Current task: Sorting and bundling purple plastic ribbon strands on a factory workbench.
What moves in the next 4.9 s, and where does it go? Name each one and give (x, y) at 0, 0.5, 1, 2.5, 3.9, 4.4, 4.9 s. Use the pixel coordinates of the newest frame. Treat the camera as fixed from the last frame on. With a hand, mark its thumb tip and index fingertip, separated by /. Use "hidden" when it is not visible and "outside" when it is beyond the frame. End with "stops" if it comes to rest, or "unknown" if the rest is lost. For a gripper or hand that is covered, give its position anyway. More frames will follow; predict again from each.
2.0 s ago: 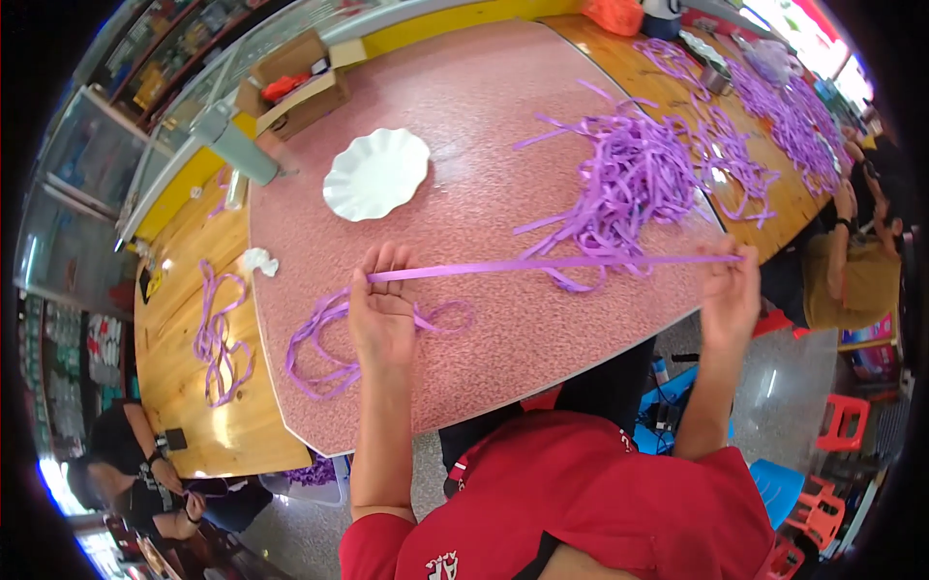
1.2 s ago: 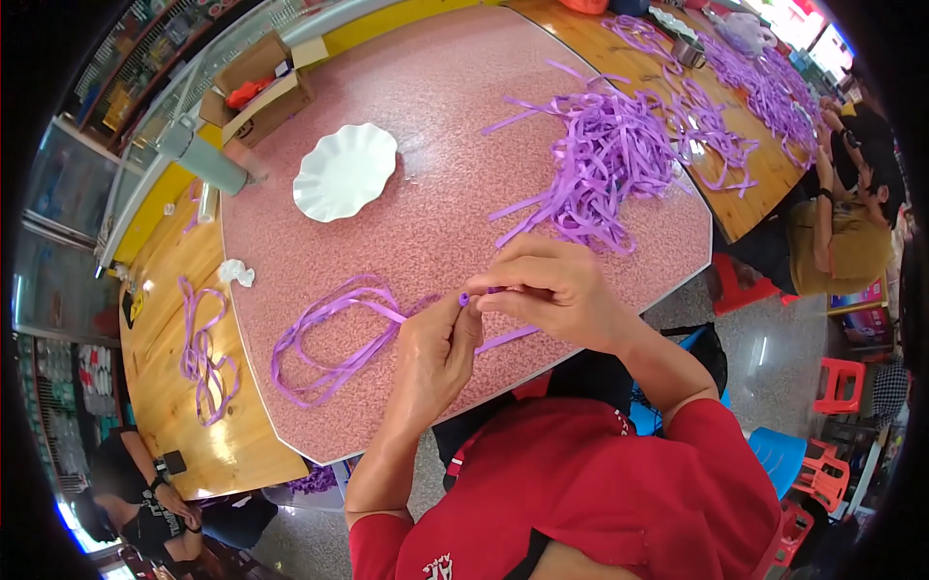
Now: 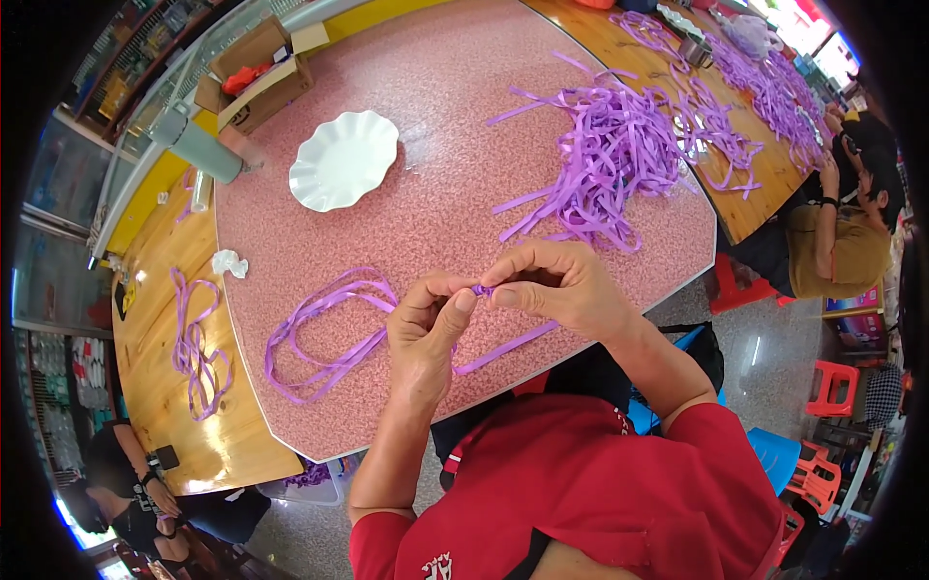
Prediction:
left hand: (467, 292)/(469, 287) (476, 300)/(475, 293) (482, 304)/(475, 303) (488, 299)/(480, 288) (470, 306)/(478, 298) (475, 303)/(476, 298) (461, 295)/(474, 297)
right hand: (500, 298)/(487, 282) (501, 299)/(491, 287) (498, 307)/(492, 295) (497, 295)/(493, 282) (504, 319)/(496, 299) (500, 320)/(492, 305) (489, 306)/(479, 294)

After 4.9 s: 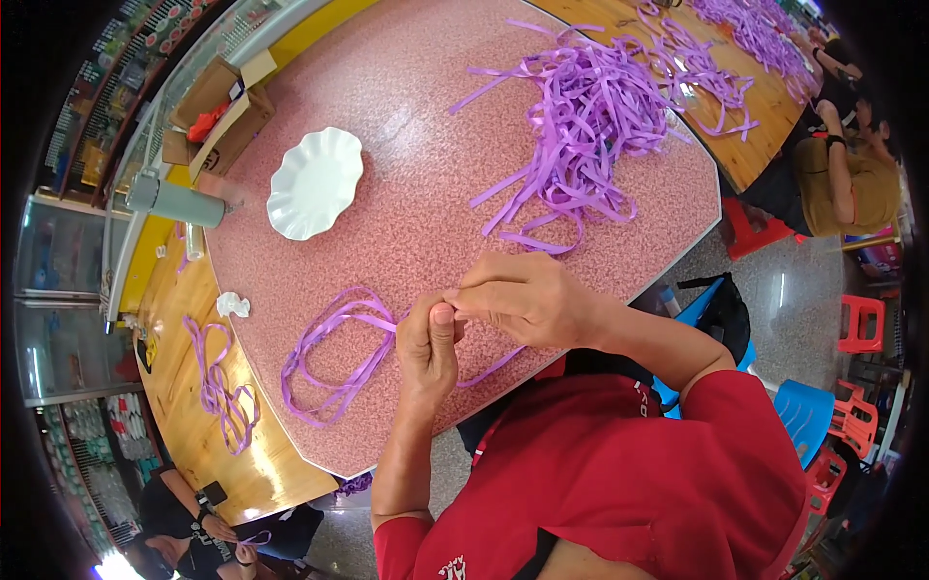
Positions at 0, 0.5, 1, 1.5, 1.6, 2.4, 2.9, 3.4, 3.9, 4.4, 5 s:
left hand: (442, 307)/(461, 303) (446, 321)/(452, 307) (458, 323)/(454, 311) (456, 337)/(450, 322) (457, 339)/(451, 323) (476, 343)/(457, 330) (482, 336)/(466, 327) (480, 335)/(461, 327) (487, 338)/(469, 328) (472, 319)/(463, 311) (479, 320)/(473, 308)
right hand: (472, 314)/(458, 306) (472, 330)/(454, 309) (479, 331)/(463, 315) (479, 337)/(460, 328) (478, 334)/(463, 326) (487, 342)/(474, 335) (484, 338)/(478, 336) (488, 337)/(476, 328) (493, 332)/(482, 324) (483, 313)/(476, 307) (492, 312)/(479, 302)

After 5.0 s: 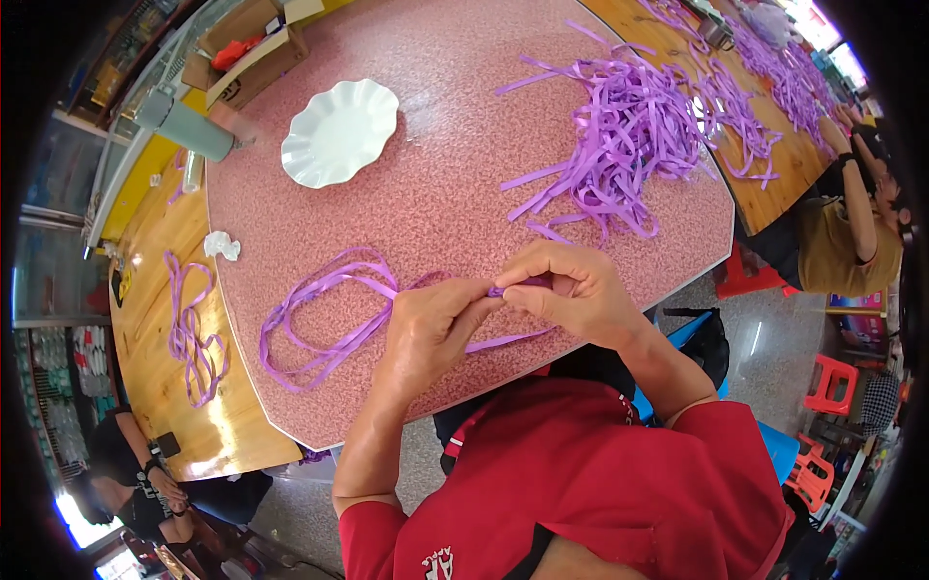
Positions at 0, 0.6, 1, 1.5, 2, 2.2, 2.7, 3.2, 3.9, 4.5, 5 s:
purple ribbon strand: (511, 339) (510, 345) (515, 345) (511, 349) (527, 349) (528, 349) (538, 340) (541, 344) (521, 275) (521, 231) (553, 215)
left hand: (498, 304)/(494, 289) (472, 264)/(479, 240) (482, 259)/(493, 236) (471, 246)/(497, 235) (487, 262)/(497, 235) (495, 266)/(502, 236) (484, 276)/(465, 221) (485, 263)/(491, 243) (236, 295)/(244, 275) (229, 291)/(231, 273) (229, 293)/(234, 268)
right hand: (517, 297)/(505, 284) (487, 260)/(472, 241) (491, 265)/(480, 231) (479, 306)/(493, 212) (496, 264)/(497, 244) (511, 259)/(508, 239) (524, 245)/(502, 244) (506, 252)/(488, 238) (752, 209)/(740, 173) (769, 222)/(777, 202) (772, 208)/(779, 192)

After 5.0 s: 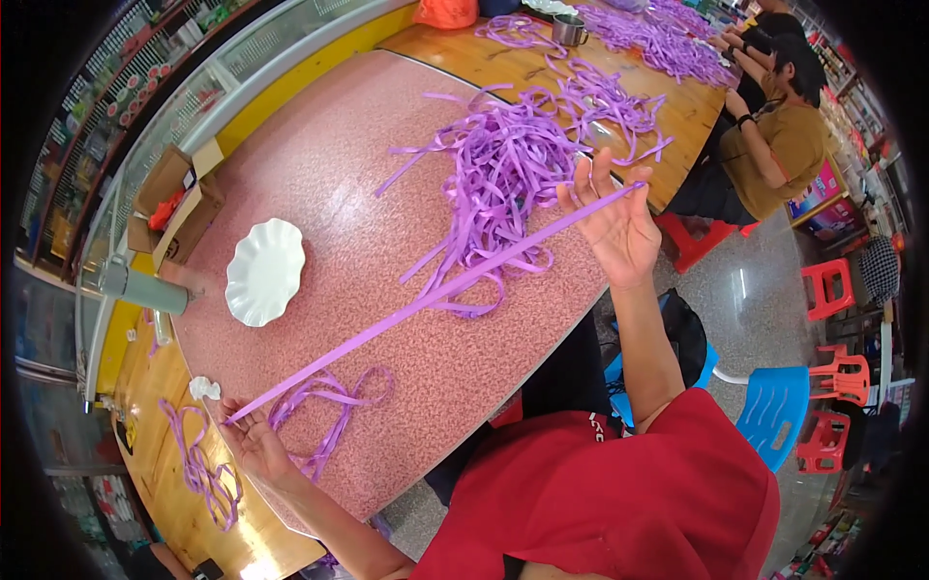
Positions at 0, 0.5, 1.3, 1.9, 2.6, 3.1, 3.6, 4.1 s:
purple ribbon strand: (436, 296) (420, 372) (396, 407) (397, 407) (396, 408) (399, 406) (406, 409) (409, 406)
left hand: (221, 428)/(219, 406) (309, 381)/(308, 370) (358, 375)/(353, 359) (363, 375)/(357, 365) (372, 373)/(362, 368) (376, 378)/(366, 374) (369, 370)/(365, 368) (376, 378)/(364, 372)
right hand: (649, 185)/(647, 166) (505, 277)/(477, 245) (371, 363)/(362, 355) (379, 363)/(367, 359) (380, 368)/(362, 366) (381, 371)/(367, 367) (375, 367)/(363, 360) (386, 374)/(373, 366)

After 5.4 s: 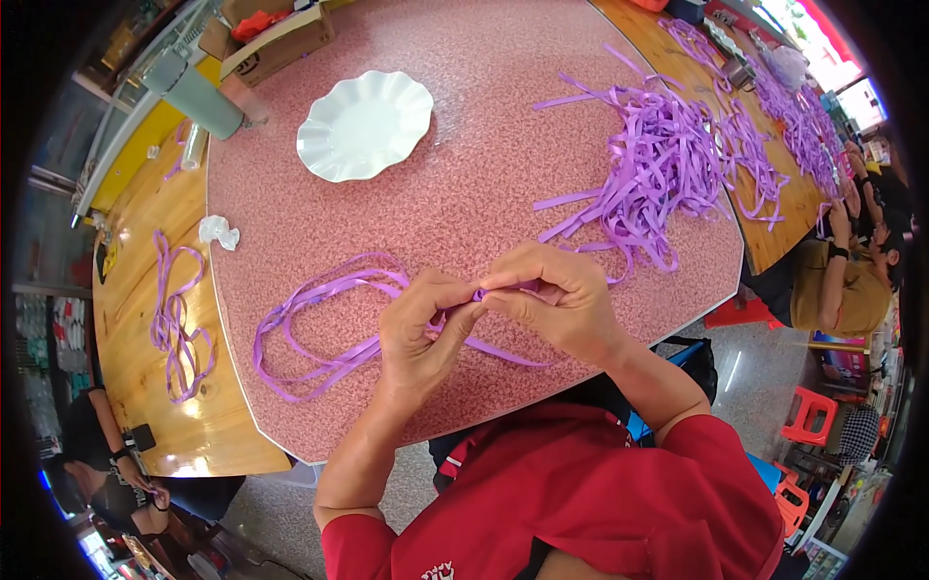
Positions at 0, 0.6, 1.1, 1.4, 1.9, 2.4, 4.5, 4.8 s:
left hand: (483, 306)/(476, 291) (489, 309)/(483, 300) (487, 309)/(484, 298) (484, 309)/(484, 299) (491, 320)/(487, 315) (487, 317)/(485, 311) (491, 310)/(488, 304) (490, 314)/(482, 312)
right hand: (496, 301)/(490, 283) (503, 303)/(496, 290) (505, 307)/(500, 295) (503, 307)/(500, 296) (511, 322)/(508, 311) (510, 319)/(510, 305) (513, 312)/(510, 293) (520, 319)/(515, 307)

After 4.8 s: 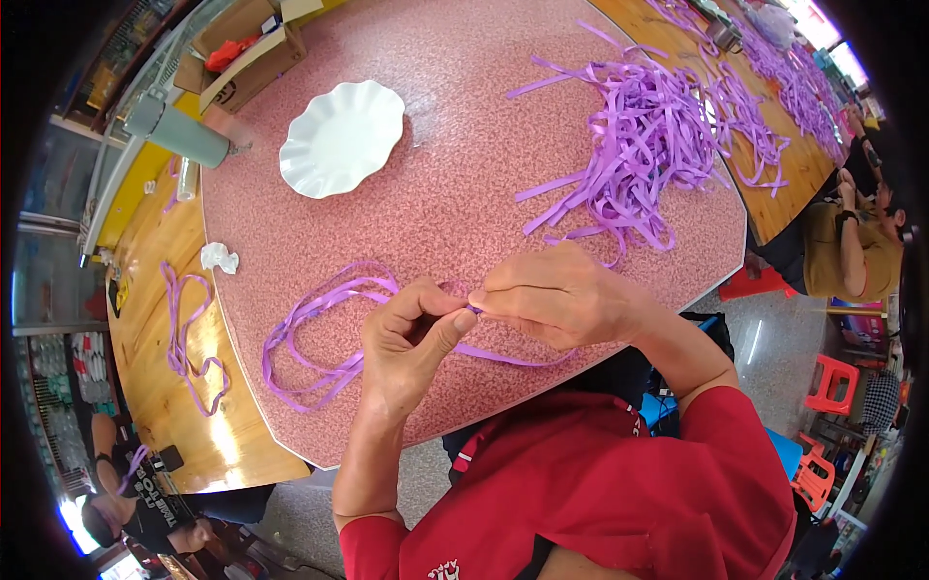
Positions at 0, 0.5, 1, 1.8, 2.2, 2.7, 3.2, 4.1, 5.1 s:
purple ribbon strand: (508, 360) (509, 357) (513, 362) (514, 364) (515, 356) (502, 350) (504, 351) (482, 354) (217, 378)
looped purple ribbon bundle: (324, 336) (324, 336) (324, 336) (324, 336) (324, 336) (324, 336) (324, 336) (316, 338) (213, 359)
left hand: (472, 315)/(463, 314) (457, 292)/(456, 286) (466, 292)/(481, 306) (457, 290)/(480, 288) (472, 296)/(474, 307) (437, 278)/(464, 289) (461, 297)/(464, 306) (393, 316)/(388, 313) (197, 373)/(160, 371)
right hand: (502, 318)/(493, 307) (484, 296)/(477, 280) (495, 312)/(488, 294) (490, 309)/(487, 287) (495, 315)/(490, 299) (473, 307)/(470, 283) (481, 310)/(474, 295) (503, 275)/(492, 250) (527, 223)/(514, 212)

